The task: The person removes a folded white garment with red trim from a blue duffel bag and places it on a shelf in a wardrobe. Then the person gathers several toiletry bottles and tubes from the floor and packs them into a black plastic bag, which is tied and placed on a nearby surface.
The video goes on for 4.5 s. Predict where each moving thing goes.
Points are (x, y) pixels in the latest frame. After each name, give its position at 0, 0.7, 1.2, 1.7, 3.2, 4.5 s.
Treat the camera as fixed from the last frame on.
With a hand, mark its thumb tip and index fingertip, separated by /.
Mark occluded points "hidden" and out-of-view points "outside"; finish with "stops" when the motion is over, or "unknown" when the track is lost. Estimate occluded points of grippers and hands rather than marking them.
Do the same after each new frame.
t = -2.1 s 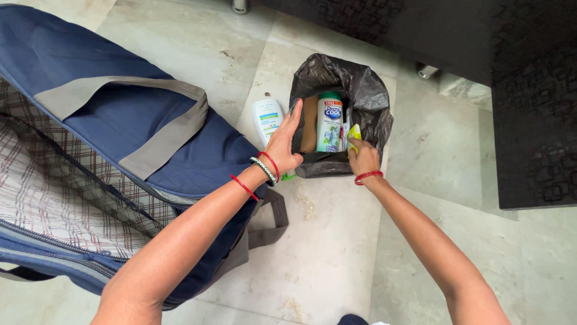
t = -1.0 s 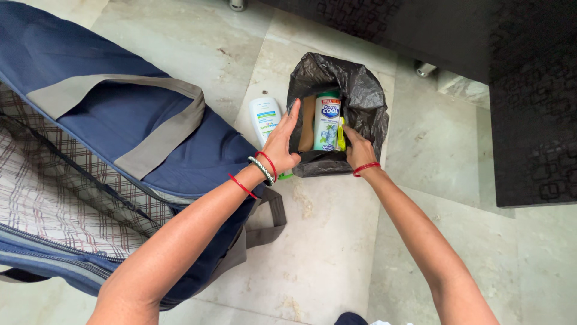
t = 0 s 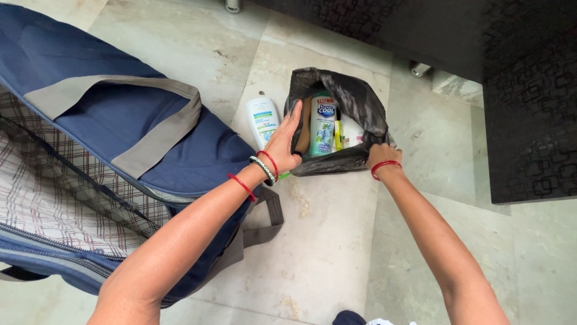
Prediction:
black plastic bag: (338, 121) (338, 109) (342, 118) (343, 109) (340, 117) (334, 119)
white bottle with green pump: (264, 124) (264, 124) (264, 124) (264, 124) (279, 167) (293, 184)
left hand: (295, 154)/(299, 99) (297, 155)/(303, 104) (297, 158)/(310, 107) (298, 156)/(308, 104) (301, 157)/(301, 101) (299, 155)/(297, 100)
right hand: (374, 158)/(375, 155) (350, 170)/(341, 162) (366, 154)/(367, 151) (380, 144)/(381, 133) (304, 210)/(303, 204) (306, 204)/(315, 182)

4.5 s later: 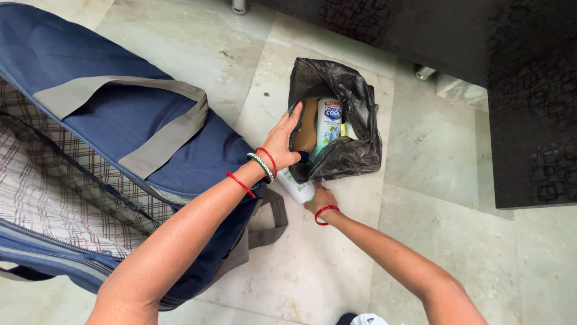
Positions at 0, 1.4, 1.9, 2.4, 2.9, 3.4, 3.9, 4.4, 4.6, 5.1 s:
black plastic bag: (336, 119) (331, 112) (337, 112) (342, 111) (339, 113) (336, 115) (337, 116) (346, 116) (352, 117) (340, 117)
white bottle with green pump: (294, 184) (304, 201) (349, 164) (338, 140) (326, 121) (313, 126) (308, 138) stops
left hand: (301, 155)/(300, 100) (293, 148)/(295, 95) (294, 150)/(297, 96) (295, 154)/(301, 100) (293, 156)/(299, 100) (295, 156)/(299, 101) (296, 156)/(300, 101) (297, 158)/(303, 109) (296, 152)/(304, 115) (295, 148)/(302, 119)
right hand: (306, 205)/(315, 183) (331, 227)/(325, 211) (352, 214)/(347, 189) (336, 165)/(331, 169) (314, 131)/(306, 133) (308, 146)/(305, 148) (333, 163)/(344, 147) (344, 159)/(355, 137) (323, 177)/(321, 155) (333, 204)/(320, 183)

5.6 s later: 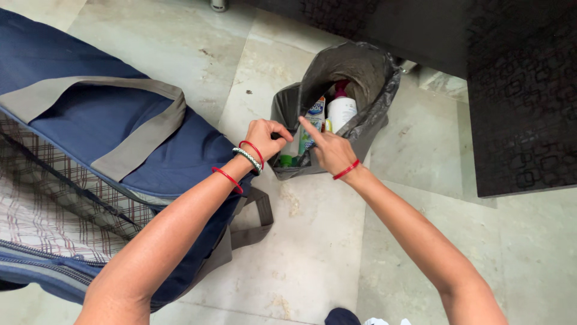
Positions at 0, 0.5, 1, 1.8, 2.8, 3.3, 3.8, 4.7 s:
black plastic bag: (337, 112) (327, 113) (321, 122) (310, 131) (306, 134) (306, 136) stops
left hand: (282, 140)/(290, 136) (302, 157)/(294, 122) (298, 157)/(297, 147) (299, 161)/(308, 154) (302, 158)/(303, 148) (301, 161)/(303, 149) (296, 155)/(296, 146) (303, 146)/(305, 137)
right hand: (318, 150)/(305, 121) (316, 144)/(309, 140) (304, 153)/(297, 149) (314, 164)/(299, 141) (316, 146)/(313, 141) (312, 137)/(311, 121) (312, 134)/(311, 128) (330, 139)/(323, 117)

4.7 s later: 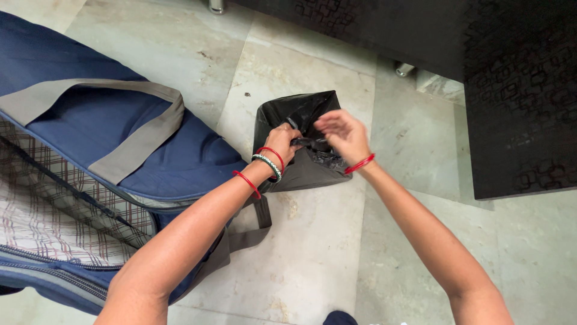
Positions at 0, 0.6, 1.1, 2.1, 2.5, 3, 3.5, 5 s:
black plastic bag: (302, 140) (302, 138) (297, 142) (304, 156) (306, 152) (289, 121) (256, 65) hidden
left hand: (299, 146)/(301, 137) (307, 149)/(309, 142) (307, 157)/(319, 144) (297, 142)/(298, 130) (294, 133)/(305, 119) (279, 101)/(292, 85) (241, 56)/(262, 18) unknown
right hand: (326, 140)/(319, 118) (312, 160)/(317, 117) (302, 151)/(304, 144) (317, 137)/(316, 127) (324, 124)/(325, 113) (314, 91)/(316, 79) (315, 62)/(322, 38) unknown

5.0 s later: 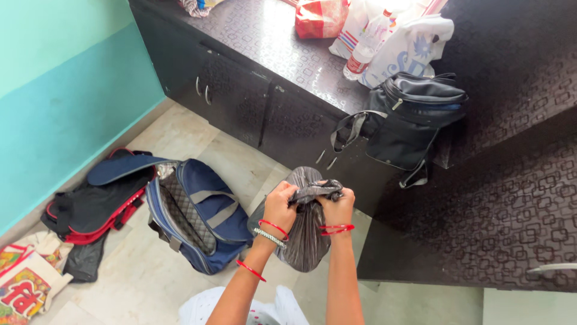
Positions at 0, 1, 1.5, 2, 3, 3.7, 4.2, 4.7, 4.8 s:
black plastic bag: (298, 219) (313, 188) (310, 155) (326, 129) (334, 84) (306, 39) (311, 13) outside outside
left hand: (297, 202)/(300, 191) (316, 167)/(317, 157) (312, 133)/(313, 125) (328, 107)/(328, 101) (333, 66)/(333, 58) (302, 21)/(303, 12) outside outside outside
right hand: (316, 193)/(319, 185) (330, 160)/(334, 150) (325, 129)/(328, 121) (337, 105)/(339, 97) (341, 66)/(343, 58) (313, 24)/(315, 15) outside outside outside

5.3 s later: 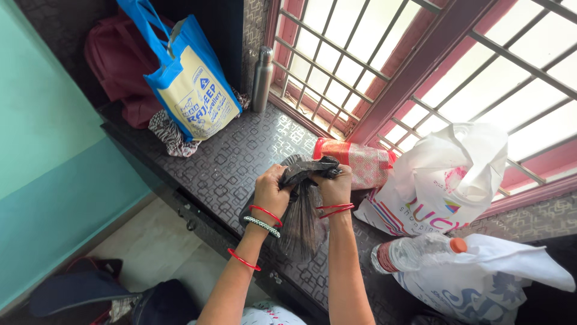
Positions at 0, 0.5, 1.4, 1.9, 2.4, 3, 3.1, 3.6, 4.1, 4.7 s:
black plastic bag: (298, 209) (265, 168) (271, 131) (274, 136) (273, 136) (279, 137) (279, 136) (281, 134) (283, 132) (275, 128)
left hand: (292, 183)/(295, 172) (254, 141)/(248, 138) (267, 117)/(263, 115) (272, 126)/(268, 118) (268, 152)/(249, 122) (263, 148)/(246, 126) (265, 152)/(248, 128) (270, 153)/(251, 123) (267, 145)/(253, 119) (266, 154)/(269, 122)
right hand: (309, 176)/(312, 168) (269, 135)/(270, 129) (276, 109)/(279, 102) (281, 111)/(285, 103) (290, 116)/(294, 108) (292, 154)/(292, 143) (280, 165)/(285, 146) (283, 180)/(284, 150) (281, 176)/(284, 145) (286, 176)/(294, 150)

